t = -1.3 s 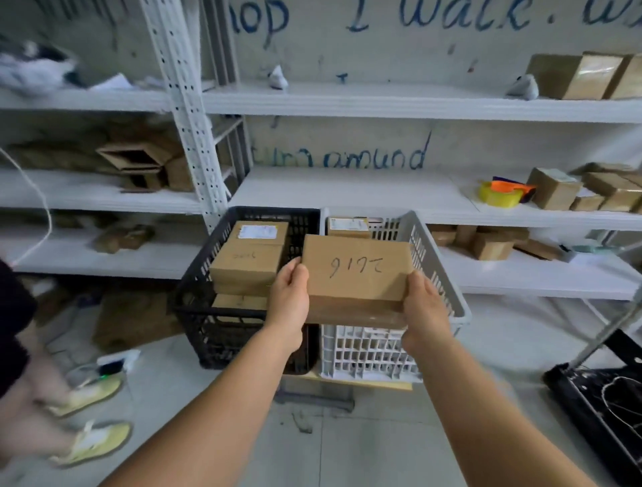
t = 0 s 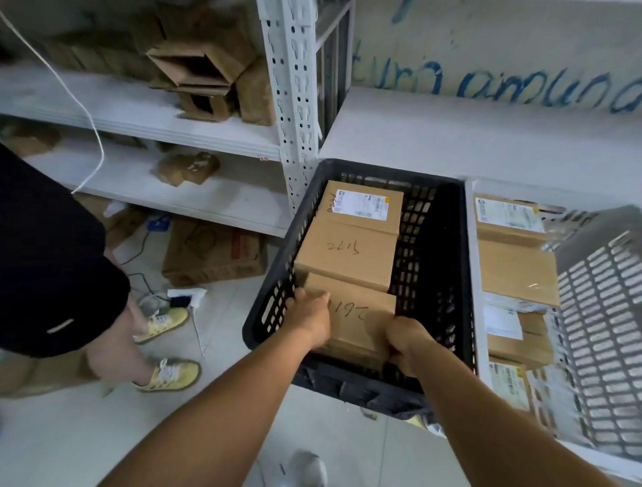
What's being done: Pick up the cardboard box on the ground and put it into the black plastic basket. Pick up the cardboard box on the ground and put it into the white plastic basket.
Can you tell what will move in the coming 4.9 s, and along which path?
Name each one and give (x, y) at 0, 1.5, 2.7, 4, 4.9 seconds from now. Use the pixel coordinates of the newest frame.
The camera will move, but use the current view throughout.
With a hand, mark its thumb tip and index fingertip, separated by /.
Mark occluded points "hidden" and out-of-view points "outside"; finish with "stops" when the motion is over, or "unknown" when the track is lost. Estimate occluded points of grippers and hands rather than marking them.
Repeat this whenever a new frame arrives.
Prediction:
left hand: (313, 322)/(326, 288) outside unknown
right hand: (371, 323)/(370, 328) outside unknown

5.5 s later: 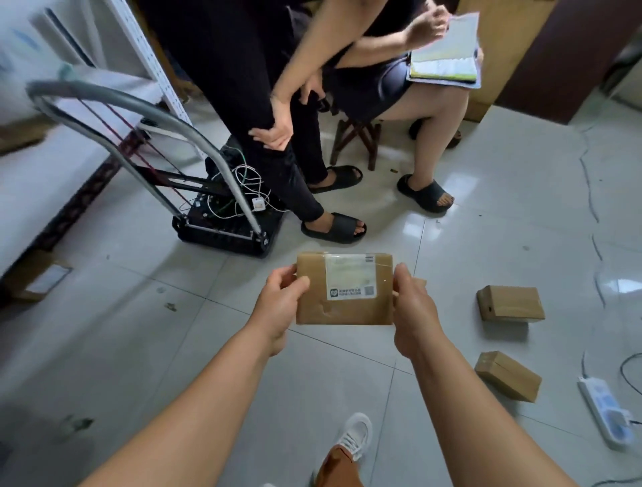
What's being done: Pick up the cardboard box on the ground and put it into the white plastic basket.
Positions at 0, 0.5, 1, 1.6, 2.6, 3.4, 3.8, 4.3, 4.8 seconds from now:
taped cardboard box with white labels: (344, 288) (164, 337) outside hidden outside outside outside outside outside
left hand: (307, 283)/(303, 266) (80, 386)/(71, 359) outside unknown
right hand: (393, 269)/(381, 280) (230, 344)/(192, 330) outside unknown

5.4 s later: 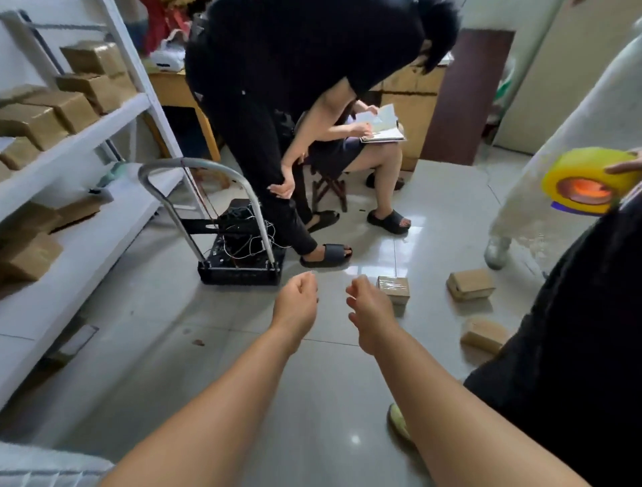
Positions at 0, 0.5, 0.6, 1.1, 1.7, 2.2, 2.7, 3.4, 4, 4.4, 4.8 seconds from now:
cardboard box with shiny clear tape: (393, 290) (393, 290) (393, 290) (393, 290) (393, 290) (392, 289) (405, 264) (378, 210) (236, 229) (45, 315) outside
left hand: (309, 273)/(319, 286) (360, 227)/(367, 237) (367, 222)/(373, 232) (392, 220)/(393, 229) (386, 254)/(381, 262) (382, 273)/(381, 283) (389, 243)/(389, 251) (356, 194)/(362, 198) (217, 252)/(196, 236) outside outside
right hand: (359, 284)/(345, 289) (409, 243)/(400, 248) (418, 236)/(409, 239) (447, 238)/(439, 239) (427, 262)/(423, 264) (408, 278)/(412, 285) (428, 249)/(420, 260) (398, 188)/(395, 199) (266, 213)/(254, 204) (86, 276)/(74, 272) outside

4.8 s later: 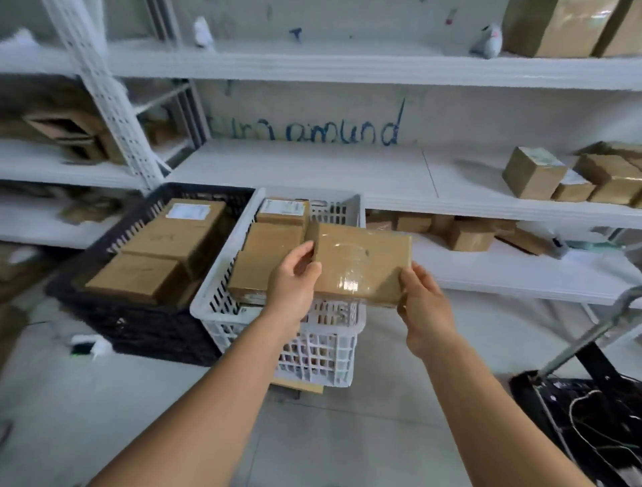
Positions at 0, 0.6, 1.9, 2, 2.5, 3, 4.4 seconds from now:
cardboard box with shiny clear tape: (359, 264) (287, 283) (262, 295) (265, 293) (264, 303) (262, 307) hidden
left hand: (317, 260)/(312, 237) (263, 263)/(261, 268) (247, 261)/(234, 272) (246, 268)/(236, 277) (240, 301)/(240, 294) (255, 297)/(255, 302) outside
right hand: (398, 270)/(393, 263) (316, 270)/(313, 278) (296, 277)/(297, 281) (299, 279)/(300, 281) (281, 301)/(280, 304) (275, 306)/(273, 306) outside

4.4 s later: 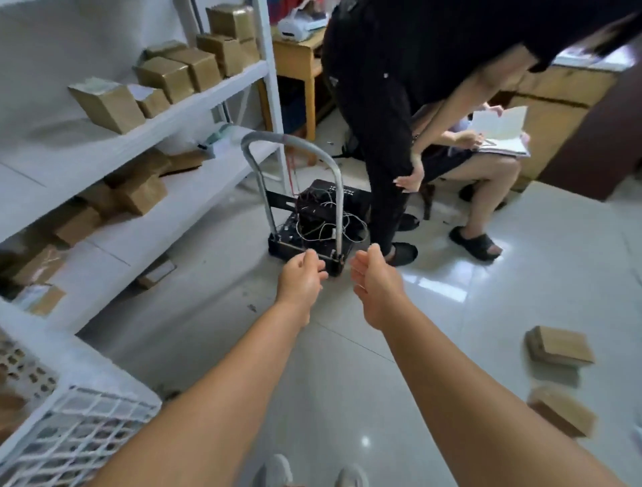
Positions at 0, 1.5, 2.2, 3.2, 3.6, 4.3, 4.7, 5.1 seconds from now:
small cardboard box with wraparound white label: (562, 411) (562, 411) (562, 411) (616, 377) (640, 325) (497, 289) (331, 306) (62, 398)
left hand: (312, 252)/(322, 256) outside (580, 376)/(564, 379) (615, 350)/(602, 345) (623, 286)/(617, 301) (485, 275)/(468, 266) (295, 319)/(270, 303) outside
right hand: (365, 249)/(347, 256) outside (636, 422)/(627, 426) outside outside (553, 271)/(534, 273) (381, 286)/(365, 285) (88, 385)/(90, 373)

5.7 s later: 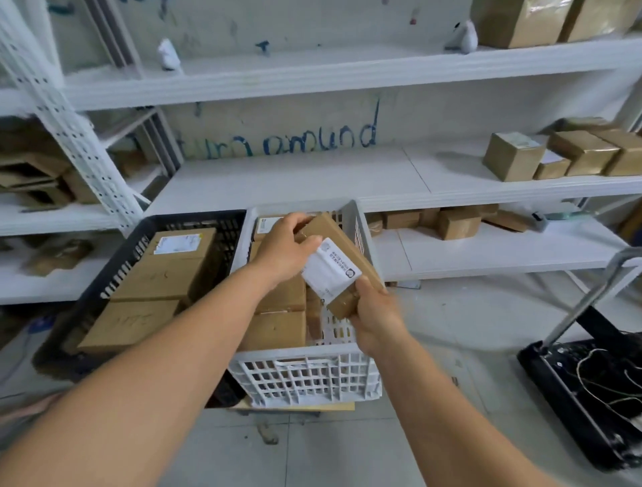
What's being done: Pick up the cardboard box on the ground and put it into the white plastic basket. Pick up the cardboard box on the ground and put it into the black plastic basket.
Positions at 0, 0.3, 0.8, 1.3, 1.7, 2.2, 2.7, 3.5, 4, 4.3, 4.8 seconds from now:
small cardboard box with wraparound white label: (334, 266) (337, 272) (343, 280) (345, 289) (342, 291) (342, 291) hidden hidden hidden hidden hidden
left hand: (318, 231)/(313, 214) (329, 243)/(330, 223) (336, 261)/(343, 247) (325, 271)/(341, 261) (335, 240)/(335, 238) (409, 281)/(415, 289) outside unknown
right hand: (354, 280)/(348, 279) (344, 296)/(334, 293) (341, 293)/(340, 290) (340, 294)/(338, 292) (344, 270)/(345, 279) (447, 323)/(434, 322) outside unknown

